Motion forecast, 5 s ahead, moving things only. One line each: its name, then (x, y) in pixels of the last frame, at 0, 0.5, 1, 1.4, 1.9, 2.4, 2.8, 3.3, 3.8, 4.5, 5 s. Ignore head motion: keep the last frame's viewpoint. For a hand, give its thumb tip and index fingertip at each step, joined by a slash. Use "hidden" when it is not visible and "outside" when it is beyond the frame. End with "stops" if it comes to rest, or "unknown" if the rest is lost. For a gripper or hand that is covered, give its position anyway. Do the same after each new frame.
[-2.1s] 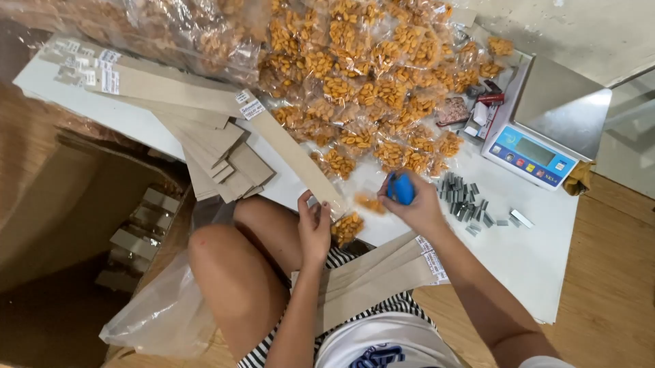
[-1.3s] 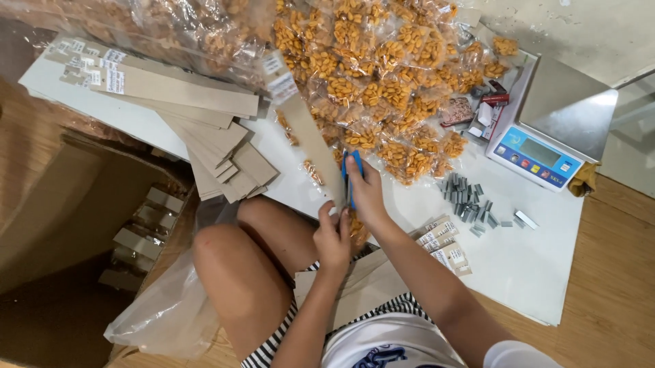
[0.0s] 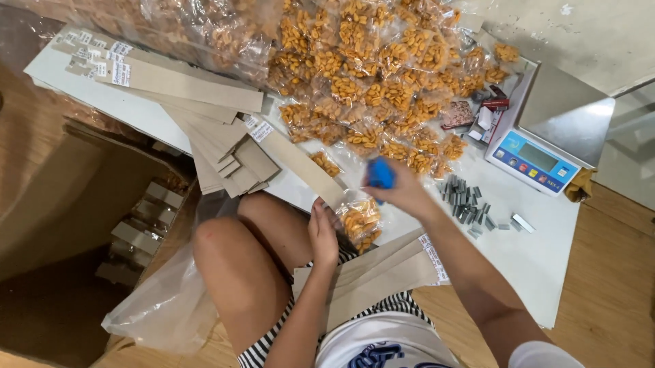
blue stapler: (380, 175) (341, 171) (335, 162) (365, 163) (385, 201) (354, 176) (358, 152) (357, 153) (400, 164) (342, 149) (384, 123)
labeled cardboard strip: (302, 167) (292, 160) (305, 162) (298, 172) (314, 168) (317, 166) (314, 166) (333, 164) (327, 182) (333, 178) (334, 174)
small packet of orange snacks: (365, 239) (362, 241) (366, 243) (371, 242) (374, 244) (374, 246) (370, 246) (385, 244) (398, 242) (391, 244) (386, 245)
small packet of orange snacks: hidden hidden hidden (341, 168) (374, 189) (356, 212) (357, 211) hidden hidden hidden hidden
small packet of orange snacks: hidden hidden hidden hidden hidden hidden hidden hidden (370, 173) (361, 212) (355, 200)
left hand: (315, 209)/(327, 200) (335, 211)/(322, 204) (332, 212)/(326, 204) (333, 213)/(320, 209) (340, 209)/(331, 193) (327, 202)/(331, 193) (332, 208)/(324, 197) (353, 201)/(348, 193) (340, 197)/(324, 195) (343, 203)/(335, 196) (335, 188)/(339, 188)
right hand: (363, 198)/(369, 175) (332, 159)/(333, 158) (319, 160)/(327, 169) (349, 178)/(363, 154) (384, 213)/(382, 193) (348, 196)/(344, 172) (340, 159)/(352, 138) (340, 156)/(349, 151) (387, 177)/(393, 150) (329, 146)/(331, 157) (389, 125)/(392, 110)

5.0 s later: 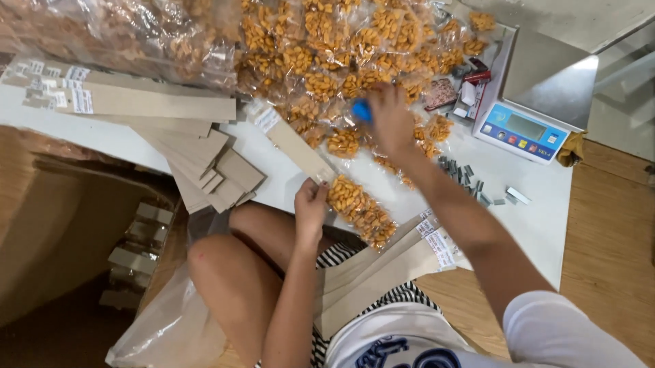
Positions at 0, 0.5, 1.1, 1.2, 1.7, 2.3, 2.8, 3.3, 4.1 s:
blue stapler: (362, 111) (352, 151) (323, 135) (319, 136) (353, 115) (400, 86) (359, 158) (324, 138) (374, 134)
labeled cardboard strip: (319, 171) (314, 173) (323, 177) (318, 176) (327, 186) (325, 188) (327, 185) (321, 183) (339, 197)
small packet of orange snacks: (382, 235) (377, 243) (376, 249) (380, 248) (395, 246) (394, 244) (396, 244) (390, 248) (417, 236)
small packet of orange snacks: hidden (346, 193) (341, 207) (341, 206) (345, 201) (344, 200) hidden hidden hidden
small packet of orange snacks: hidden hidden hidden hidden hidden hidden (351, 211) (342, 201) (349, 203)
left hand: (322, 185)/(326, 184) (296, 187)/(308, 178) (326, 190)/(315, 183) (321, 189)/(314, 185) (323, 193)/(318, 188) (309, 188)/(312, 188) (296, 189)/(312, 179) (318, 191)/(310, 185) (331, 198)/(314, 186)
right hand: (368, 113)/(368, 97) (348, 174)/(343, 147) (307, 130)/(308, 137) (308, 129)/(312, 126) (346, 124)/(347, 104) (374, 107)/(386, 87) (350, 182)/(337, 152) (300, 150)/(313, 134) (367, 140)/(366, 122)

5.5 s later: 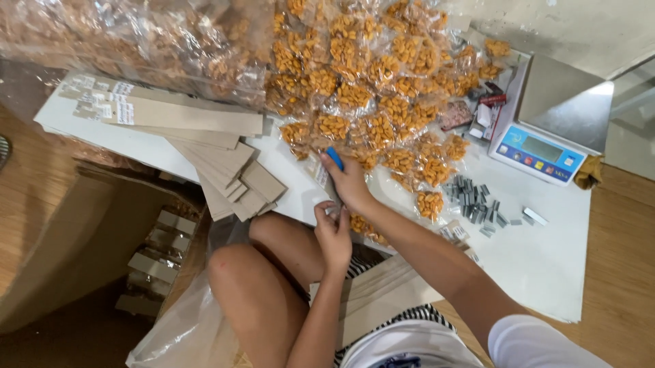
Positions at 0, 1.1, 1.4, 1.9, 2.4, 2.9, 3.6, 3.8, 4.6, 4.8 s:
blue stapler: (335, 158) (364, 164) (327, 176) (321, 155) (324, 153) (376, 160) (310, 158) (310, 157) (370, 191) (372, 192)
labeled cardboard strip: (342, 204) (356, 212) (357, 211) (347, 209) (349, 211) (368, 219) (347, 215) (346, 217) (100, 274) (11, 240)
small packet of orange snacks: hidden (336, 208) (349, 208) (343, 208) (347, 212) (352, 213) hidden hidden hidden hidden
small packet of orange snacks: hidden hidden hidden hidden hidden (348, 182) (344, 212) (345, 216) (111, 272) (7, 232)
left hand: (342, 211)/(334, 207) (318, 202)/(319, 192) (316, 202)/(314, 191) (319, 205)/(312, 195) (328, 208)/(322, 199) (314, 203)/(317, 196) (326, 205)/(314, 200) (326, 205)/(316, 200) (44, 278)/(52, 255) outside
right hand: (323, 156)/(326, 172) (350, 186)/(344, 161) (336, 186)/(317, 172) (311, 175)/(314, 149) (307, 151)/(314, 166) (359, 177)/(364, 151) (294, 167)/(299, 158) (291, 156)/(298, 170) (362, 165)/(354, 183) (365, 167)/(355, 183)

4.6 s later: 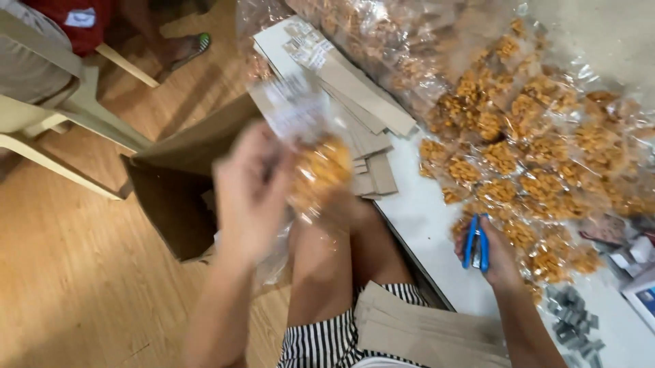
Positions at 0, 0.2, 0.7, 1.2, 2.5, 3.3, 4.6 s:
blue stapler: (476, 243) (476, 245) (481, 247) (513, 246) (486, 221) (480, 252) (473, 248)
labeled cardboard strip: (315, 164) (258, 108) hidden hidden hidden hidden hidden
labeled cardboard strip: hidden hidden hidden (452, 322) (395, 150) (434, 188) (434, 170)
small packet of orange snacks: (322, 167) (260, 101) hidden hidden hidden hidden hidden
small packet of orange snacks: hidden hidden hidden (480, 236) (456, 239) (452, 276) (441, 267)
left hand: (294, 143)/(297, 132) (240, 76)/(237, 85) (315, 180)/(316, 161) (397, 323)/(407, 318) (415, 218)/(416, 211) (445, 247)/(444, 239) (437, 235)/(438, 225)
right hand: (484, 216)/(465, 227) (486, 219)/(464, 227) (492, 223)/(469, 230) (519, 226)/(504, 225) (474, 235)/(488, 215) (462, 262)/(475, 240) (479, 254)/(481, 241)

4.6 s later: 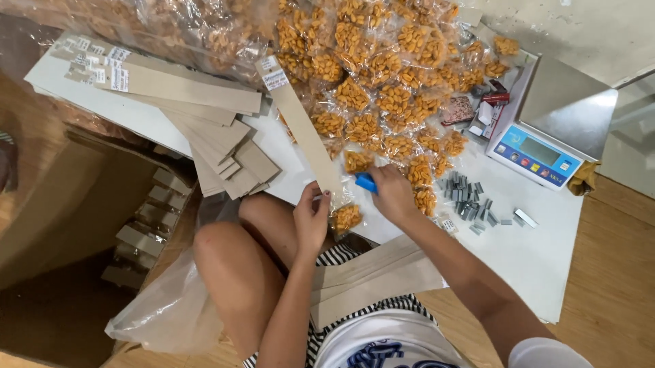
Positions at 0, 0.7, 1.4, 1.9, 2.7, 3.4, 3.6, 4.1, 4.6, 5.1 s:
blue stapler: (366, 183) (358, 159) (374, 178) (404, 218) (370, 186) (363, 184) (365, 191) (371, 206) (374, 164) (356, 183)
labeled cardboard strip: (302, 131) (295, 123) (315, 120) (314, 129) (314, 129) (314, 129) (314, 129) (314, 129) (305, 141) (311, 136)
small packet of orange snacks: (346, 217) (346, 214) (351, 207) (353, 220) (353, 220) (353, 220) (353, 220) (350, 221) (348, 222) (352, 229)
small packet of orange snacks: (356, 162) (345, 204) (347, 196) (340, 194) (340, 194) (340, 194) (340, 194) (340, 194) (351, 191) (350, 216)
left hand: (326, 193)/(324, 183) (328, 196)/(317, 181) (360, 195)/(338, 167) (377, 228)/(382, 228) (344, 204)/(354, 205) (340, 208)/(352, 205) (342, 207)/(354, 203) (361, 205)/(366, 184) (325, 185)/(320, 171) (321, 194)/(323, 179)
right hand: (373, 186)/(369, 173) (343, 169)/(354, 155) (386, 154)/(374, 155) (465, 189)/(460, 178) (351, 226)/(349, 221) (341, 234)/(331, 213) (383, 157)/(384, 145) (362, 186)/(358, 179) (359, 181)/(366, 156) (347, 196)/(349, 178)

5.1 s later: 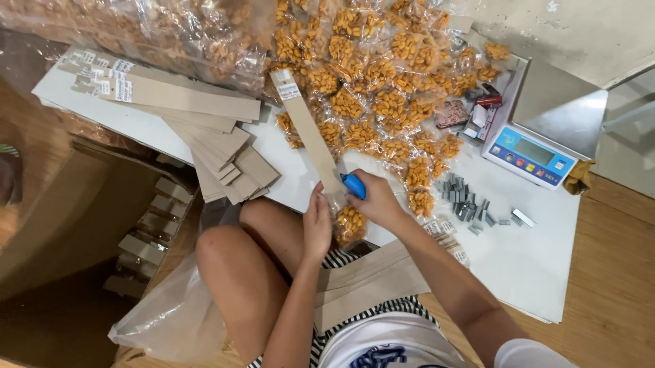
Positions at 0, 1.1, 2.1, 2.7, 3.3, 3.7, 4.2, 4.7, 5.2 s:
blue stapler: (354, 185) (332, 154) (322, 157) (366, 123) (331, 151) (313, 150) (338, 148) (342, 165) (345, 168)
labeled cardboard strip: (309, 140) (276, 160) (290, 136) (291, 164) (292, 164) (296, 158) (304, 180) (305, 174) (306, 175)
small packet of orange snacks: (351, 230) (339, 224) (346, 229) (364, 231) (359, 231) (366, 233) (373, 235) stops
small packet of orange snacks: (349, 218) (335, 212) hidden hidden hidden hidden hidden hidden hidden
small packet of orange snacks: hidden hidden hidden (333, 153) (339, 204) (339, 214) (343, 211) hidden hidden
left hand: (320, 195)/(322, 181) (316, 203)/(299, 188) (319, 199)/(313, 192) (325, 200)/(314, 187) (316, 197)/(309, 190) (320, 199)/(313, 195) (322, 203)/(313, 190) stops
right hand: (346, 198)/(347, 180) (336, 163)/(335, 145) (314, 141)/(313, 155) (353, 137)/(359, 114) (323, 169)/(327, 142) (297, 145)/(301, 161) (332, 153)/(331, 138) (327, 187)/(329, 164) (336, 188)/(337, 160)

